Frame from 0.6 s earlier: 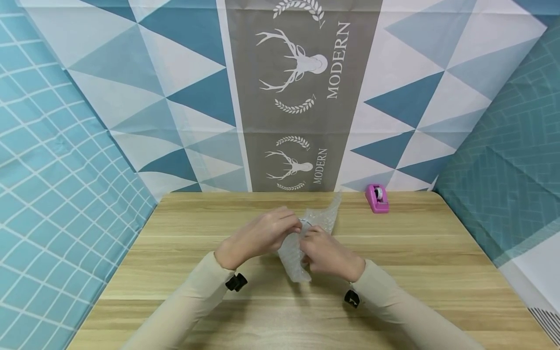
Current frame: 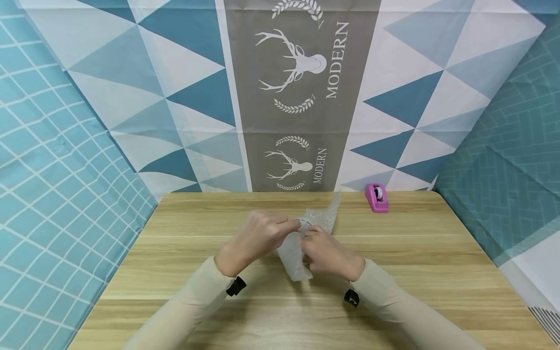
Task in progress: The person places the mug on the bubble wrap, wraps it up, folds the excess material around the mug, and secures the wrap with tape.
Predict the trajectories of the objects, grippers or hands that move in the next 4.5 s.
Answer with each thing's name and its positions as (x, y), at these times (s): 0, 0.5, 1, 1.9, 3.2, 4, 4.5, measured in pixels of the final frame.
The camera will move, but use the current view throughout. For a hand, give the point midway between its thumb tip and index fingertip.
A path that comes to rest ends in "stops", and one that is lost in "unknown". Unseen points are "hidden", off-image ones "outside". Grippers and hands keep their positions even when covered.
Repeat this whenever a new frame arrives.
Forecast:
left hand: (292, 228) (292, 234) (291, 241) (288, 248) (291, 250) stops
right hand: (305, 260) (302, 261) (297, 256) (294, 252) (305, 250) (301, 239) (306, 243)

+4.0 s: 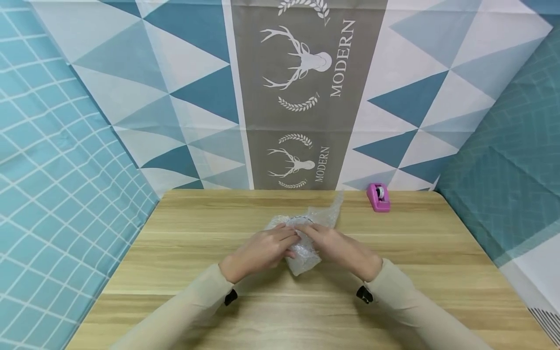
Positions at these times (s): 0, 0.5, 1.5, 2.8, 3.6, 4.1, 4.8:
right hand: (304, 237) (308, 241) (308, 244) (310, 239) (309, 220) (314, 205) (323, 187)

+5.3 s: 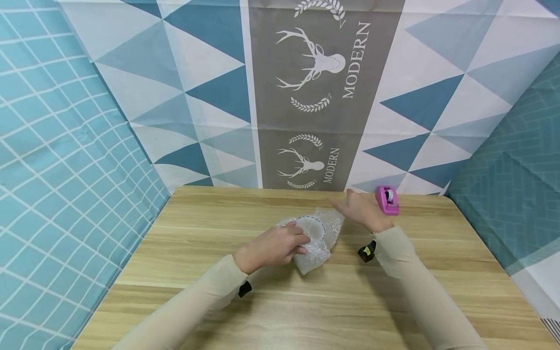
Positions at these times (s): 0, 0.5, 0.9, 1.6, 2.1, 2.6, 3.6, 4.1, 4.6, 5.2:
right hand: (336, 196) (339, 204) (340, 199) (336, 200) (340, 198) (339, 201) (333, 210) (329, 214) (317, 220) (309, 229)

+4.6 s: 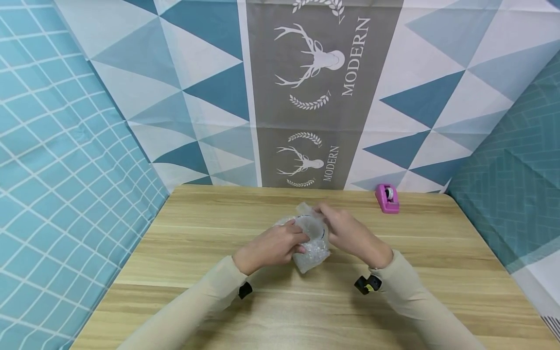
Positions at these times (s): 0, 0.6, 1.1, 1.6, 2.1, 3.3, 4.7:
right hand: (316, 219) (309, 228) stops

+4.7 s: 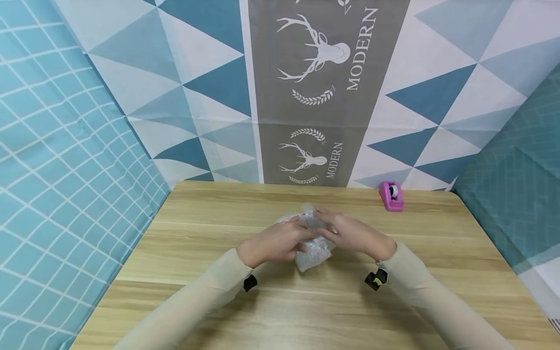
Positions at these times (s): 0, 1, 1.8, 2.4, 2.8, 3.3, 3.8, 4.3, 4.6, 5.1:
right hand: (311, 224) (318, 239) (316, 243) (317, 236) (323, 225) (352, 211) (373, 206) (387, 197) (393, 195) (393, 203)

